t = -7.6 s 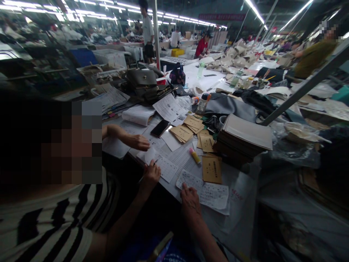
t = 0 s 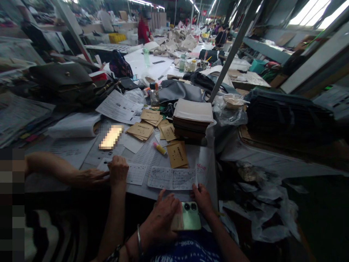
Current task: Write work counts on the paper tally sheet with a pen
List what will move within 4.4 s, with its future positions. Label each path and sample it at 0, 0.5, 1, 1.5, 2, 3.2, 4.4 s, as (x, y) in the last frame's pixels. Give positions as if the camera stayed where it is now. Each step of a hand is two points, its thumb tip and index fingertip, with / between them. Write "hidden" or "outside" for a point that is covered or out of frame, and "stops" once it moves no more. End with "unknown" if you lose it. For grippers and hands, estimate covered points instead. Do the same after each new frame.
pale green smartphone: (185, 216) (183, 208) (182, 206) (182, 203) (182, 204) (182, 202) (180, 200)
left hand: (179, 232)/(179, 211) (177, 222)/(178, 204) (176, 221)/(177, 203) (175, 220)/(179, 199) (176, 219)/(179, 198) (177, 220)/(177, 195) (176, 217)/(174, 194)

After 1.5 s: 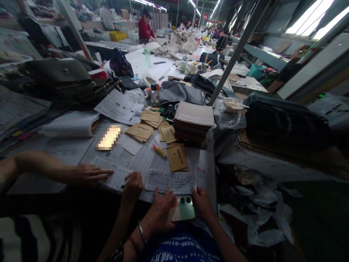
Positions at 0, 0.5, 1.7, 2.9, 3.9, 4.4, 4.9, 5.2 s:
left hand: (174, 225)/(178, 204) (175, 224)/(178, 202) (176, 225)/(176, 199) (175, 222)/(173, 198) stops
right hand: (192, 188)/(193, 194) (192, 188)/(193, 194) (193, 188)/(193, 193) (192, 188)/(193, 193) (193, 189)/(195, 195) (193, 190)/(196, 195) (195, 186)/(198, 182) (194, 188)/(186, 181)

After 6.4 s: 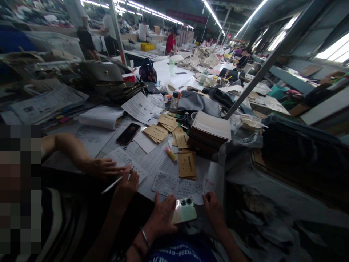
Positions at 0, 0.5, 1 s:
right hand: (204, 196)/(205, 199) (201, 192)/(201, 195) (196, 192)/(197, 197)

